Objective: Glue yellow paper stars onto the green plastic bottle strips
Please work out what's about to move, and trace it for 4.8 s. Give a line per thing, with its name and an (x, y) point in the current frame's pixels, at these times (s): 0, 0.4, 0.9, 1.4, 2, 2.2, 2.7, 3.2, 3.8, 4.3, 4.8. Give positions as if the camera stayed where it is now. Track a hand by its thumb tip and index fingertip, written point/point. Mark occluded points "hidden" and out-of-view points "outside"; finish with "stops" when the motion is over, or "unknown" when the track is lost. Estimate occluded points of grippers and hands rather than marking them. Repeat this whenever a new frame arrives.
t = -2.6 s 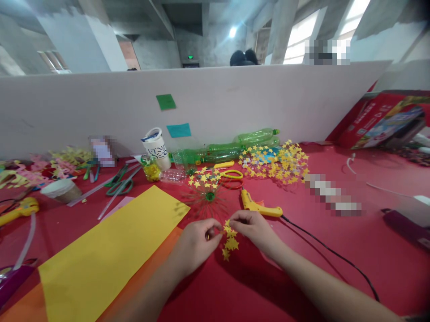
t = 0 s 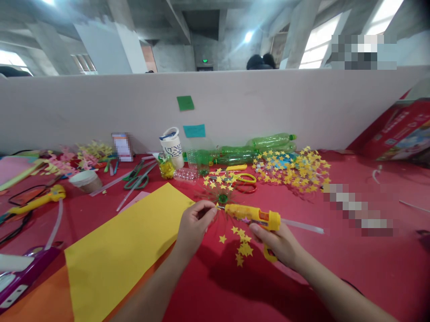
yellow hot glue gun: (258, 216) (258, 215) (258, 215) (258, 219) (264, 216) (268, 208) stops
yellow paper star: (218, 206) (218, 205) (217, 206) (219, 207) (222, 210) (224, 213) (225, 221) (238, 197) (233, 197) (231, 204) (229, 203)
left hand: (217, 209)/(217, 213) (217, 209)/(217, 212) (217, 208)/(217, 212) (215, 213)/(219, 214) (219, 212)/(218, 216) (222, 215)/(219, 219) (221, 223)/(222, 227) (219, 204)/(223, 202) (228, 206)/(230, 201) (227, 207)/(232, 206) (228, 208)/(232, 210)
right hand: (249, 224)/(252, 239) (250, 224)/(253, 238) (249, 224)/(247, 233) (249, 228)/(248, 233) (283, 224)/(270, 212) (258, 216)/(252, 214) (228, 218)/(227, 220) (242, 196)/(244, 200) (236, 195)/(239, 199) (235, 199)/(236, 203) (235, 202)/(235, 204)

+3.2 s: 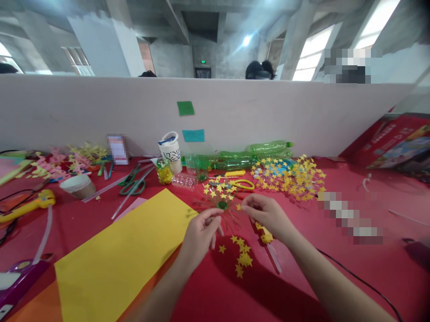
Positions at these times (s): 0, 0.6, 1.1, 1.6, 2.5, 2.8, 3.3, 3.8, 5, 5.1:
yellow paper star: (239, 207) (234, 206) (231, 212) (229, 212) (227, 209) (220, 203) (221, 201) (237, 201) (240, 199) (240, 199)
left hand: (221, 216)/(224, 212) (229, 217)/(231, 210) (228, 216)/(232, 215) (229, 217)/(233, 220) (225, 214)/(229, 216) (222, 208)/(222, 205) (205, 204)/(206, 200) (212, 209)/(213, 206) (232, 242)/(240, 243) (234, 246)/(241, 250)
right hand: (244, 207)/(245, 211) (237, 205)/(239, 209) (235, 209)/(237, 213) (235, 212)/(235, 214) (233, 206)/(238, 215) (239, 213)/(237, 214) (238, 214)/(231, 212) (248, 202)/(243, 202) (246, 241)/(245, 243) (246, 238)/(246, 241)

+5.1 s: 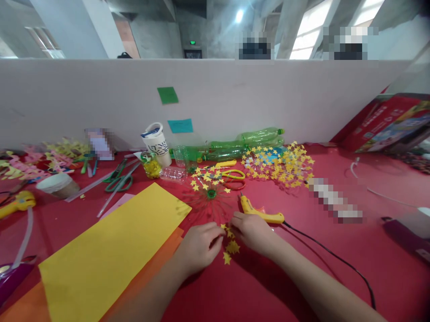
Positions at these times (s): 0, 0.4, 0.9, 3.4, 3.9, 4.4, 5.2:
yellow hot glue gun: (251, 211) (251, 211) (255, 217) (234, 222) (235, 221) (236, 222) (249, 213)
yellow paper star: (223, 226) (223, 225) (219, 222) (205, 209) (205, 209) (204, 209) (213, 210)
left hand: (221, 237)/(228, 240) (221, 229)/(224, 231) (218, 223)/(218, 229) (203, 212)/(205, 216) (203, 212)/(205, 216) (202, 213)/(205, 213) (212, 212)/(211, 219)
right hand: (235, 227)/(234, 230) (234, 223)/(231, 228) (263, 216)/(256, 207) (231, 230)/(229, 238) (231, 230)/(231, 238) (234, 229)/(239, 237) (247, 210)/(242, 207)

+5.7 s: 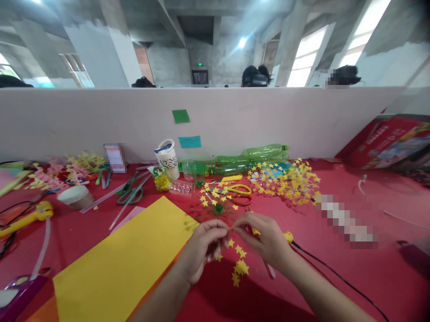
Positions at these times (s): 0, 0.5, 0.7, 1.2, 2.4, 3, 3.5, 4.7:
yellow paper star: (229, 229) (226, 211) (225, 210) stops
left hand: (226, 230)/(227, 233) (220, 216)/(220, 210) (221, 214)/(222, 211) (222, 215)/(223, 213) (220, 214)/(224, 213) (220, 214)/(221, 210) (208, 221)/(211, 216) (226, 244)/(229, 249)
right hand: (239, 226)/(236, 230) (231, 209)/(231, 212) (231, 209)/(230, 211) (231, 208)/(230, 211) (228, 210)/(224, 212) (240, 203)/(236, 204) (245, 245)/(245, 249) (233, 248)/(230, 246)

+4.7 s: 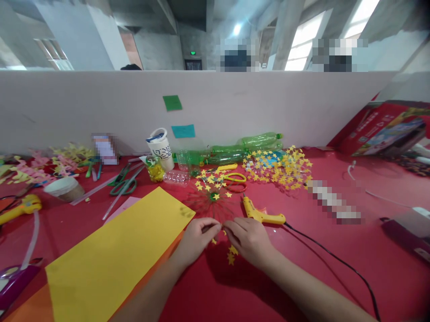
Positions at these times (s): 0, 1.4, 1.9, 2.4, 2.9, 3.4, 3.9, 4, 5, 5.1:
yellow hot glue gun: (254, 212) (261, 203) (252, 212) (243, 222) (243, 222) (243, 222) (259, 198) (258, 202) (253, 209) (253, 209)
yellow paper star: (224, 231) (207, 209) (208, 209) (208, 209) (208, 209) (208, 209) (208, 209) (208, 210) (210, 217) (211, 217)
left hand: (220, 226)/(223, 231) (206, 213)/(206, 219) (208, 213)/(209, 217) (208, 213)/(209, 217) (208, 214)/(208, 219) (208, 213)/(208, 218) (207, 213)/(207, 219) (208, 214)/(208, 220) (207, 221)/(205, 226) (207, 222)/(205, 226)
right hand: (227, 230)/(224, 229) (255, 212)/(257, 210) unknown

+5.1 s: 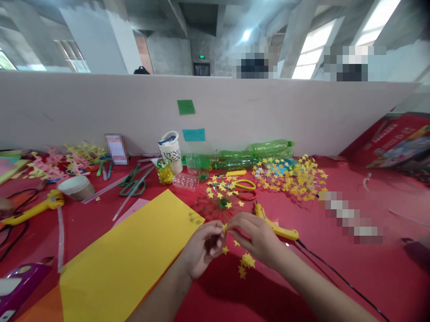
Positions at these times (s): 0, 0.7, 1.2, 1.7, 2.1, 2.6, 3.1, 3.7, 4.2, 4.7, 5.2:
yellow paper star: (225, 227) (228, 214) (229, 213) (228, 213) (228, 212) (227, 213) (227, 213) (225, 209) (225, 211) (225, 211) (220, 202)
left hand: (221, 232)/(219, 236) (219, 212)/(221, 208) (226, 217)/(228, 217) (226, 216)/(228, 219) (225, 217)/(227, 222) (225, 217)/(227, 221) (224, 217)/(227, 221) (221, 215)/(222, 209) (194, 202)/(193, 200) (206, 206)/(210, 207) (192, 201)/(203, 193)
right hand: (231, 232)/(227, 233) (235, 217)/(233, 218) (234, 217)/(234, 220) (233, 215)/(234, 216) (234, 217)/(233, 214) (233, 221)/(227, 215) (231, 223)/(226, 214) (249, 214)/(242, 204) (261, 195)/(259, 196) (243, 196)/(240, 196) (242, 187)/(241, 192)

